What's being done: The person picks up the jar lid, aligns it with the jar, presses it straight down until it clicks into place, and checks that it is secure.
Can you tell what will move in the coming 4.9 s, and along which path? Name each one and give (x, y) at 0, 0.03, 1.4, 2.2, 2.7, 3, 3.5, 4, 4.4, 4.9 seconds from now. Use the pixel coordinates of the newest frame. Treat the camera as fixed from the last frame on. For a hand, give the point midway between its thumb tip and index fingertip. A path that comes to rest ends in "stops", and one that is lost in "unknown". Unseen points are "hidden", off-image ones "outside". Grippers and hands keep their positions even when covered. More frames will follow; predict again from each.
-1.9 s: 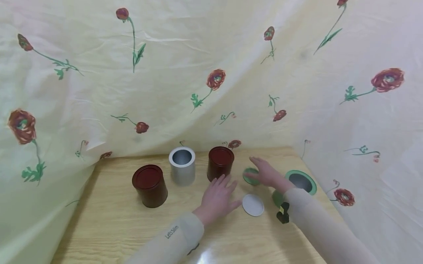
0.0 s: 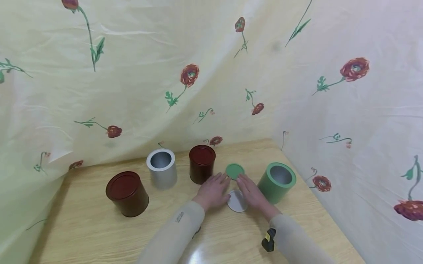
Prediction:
white round lid: (237, 202) (237, 202) (236, 202) (234, 204) (233, 205) (231, 206) (229, 207) (227, 203) (223, 197) (216, 188)
left hand: (237, 187) (237, 187) (236, 200) (234, 202) (233, 204) (233, 205) (231, 206) (228, 202) (225, 196) (218, 187)
right hand: (246, 177) (246, 177) (246, 201) (247, 205) (246, 207) (244, 207) (242, 207) (241, 203) (237, 197) (231, 187)

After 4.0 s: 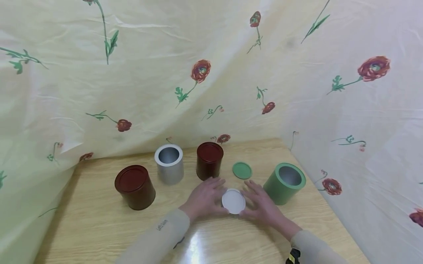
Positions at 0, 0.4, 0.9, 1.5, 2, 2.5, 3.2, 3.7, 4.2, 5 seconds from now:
white round lid: (233, 201) (230, 195) (224, 186) (214, 171) (200, 164) (187, 159) (172, 150) (169, 151) (168, 153) (167, 155)
left hand: (235, 201) (231, 194) (225, 184) (215, 171) (201, 165) (188, 160) (173, 152) (170, 152) (169, 155) (169, 156)
right hand: (247, 202) (244, 196) (238, 186) (229, 172) (215, 164) (202, 158) (188, 149) (184, 150) (182, 152) (181, 153)

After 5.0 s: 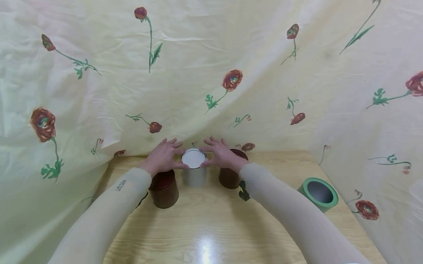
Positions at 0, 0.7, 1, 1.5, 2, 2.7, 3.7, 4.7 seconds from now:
left hand: (195, 160) (196, 159) (196, 160) (196, 160) (198, 158) (197, 159) (202, 159) (227, 175)
right hand: (207, 158) (207, 158) (208, 158) (207, 159) (207, 158) (205, 158) (211, 157) (258, 174)

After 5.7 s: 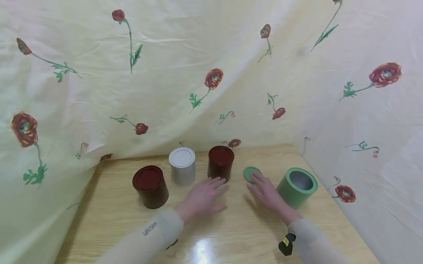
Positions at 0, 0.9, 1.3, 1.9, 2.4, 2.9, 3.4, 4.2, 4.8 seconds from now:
green round lid: (252, 175) (252, 175) (252, 175) (252, 175) (253, 172) (253, 172) (252, 176) (248, 184) (240, 191)
left hand: (235, 196) (252, 194) (256, 193) (257, 190) (258, 189) (256, 188) (257, 191) (251, 202) (243, 210)
right hand: (257, 179) (261, 183) (261, 182) (262, 182) (263, 183) (262, 185) (263, 188) (260, 199) (253, 207)

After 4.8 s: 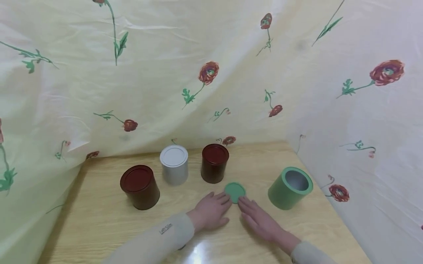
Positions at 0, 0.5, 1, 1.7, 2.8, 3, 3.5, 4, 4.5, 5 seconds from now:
green round lid: (235, 192) (229, 195) (227, 196) (226, 197) (225, 198) (225, 198) (224, 203) (224, 205) (224, 203) (224, 196)
left hand: (237, 210) (232, 213) (229, 215) (225, 209) (222, 204) (223, 204) (224, 204) (225, 205) (225, 204) (225, 196)
right hand: (247, 207) (242, 211) (240, 212) (242, 203) (243, 201) (243, 201) (239, 204) (238, 204) (237, 202) (239, 196)

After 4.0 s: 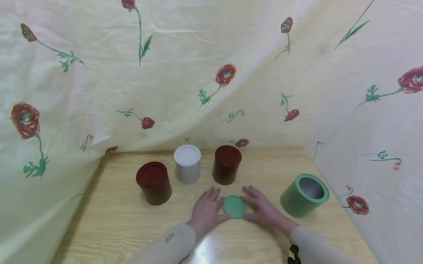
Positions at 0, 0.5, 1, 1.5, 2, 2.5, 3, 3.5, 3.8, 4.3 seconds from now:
green round lid: (234, 207) (234, 205) (234, 198) (238, 190) (246, 180) (258, 172) (273, 171) (290, 173) (299, 176) (305, 178)
left hand: (235, 207) (235, 206) (236, 198) (238, 190) (246, 180) (257, 173) (272, 172) (288, 173) (298, 175) (304, 178)
right hand: (248, 207) (248, 206) (249, 200) (253, 192) (262, 182) (274, 174) (290, 175) (307, 177) (317, 180) (323, 182)

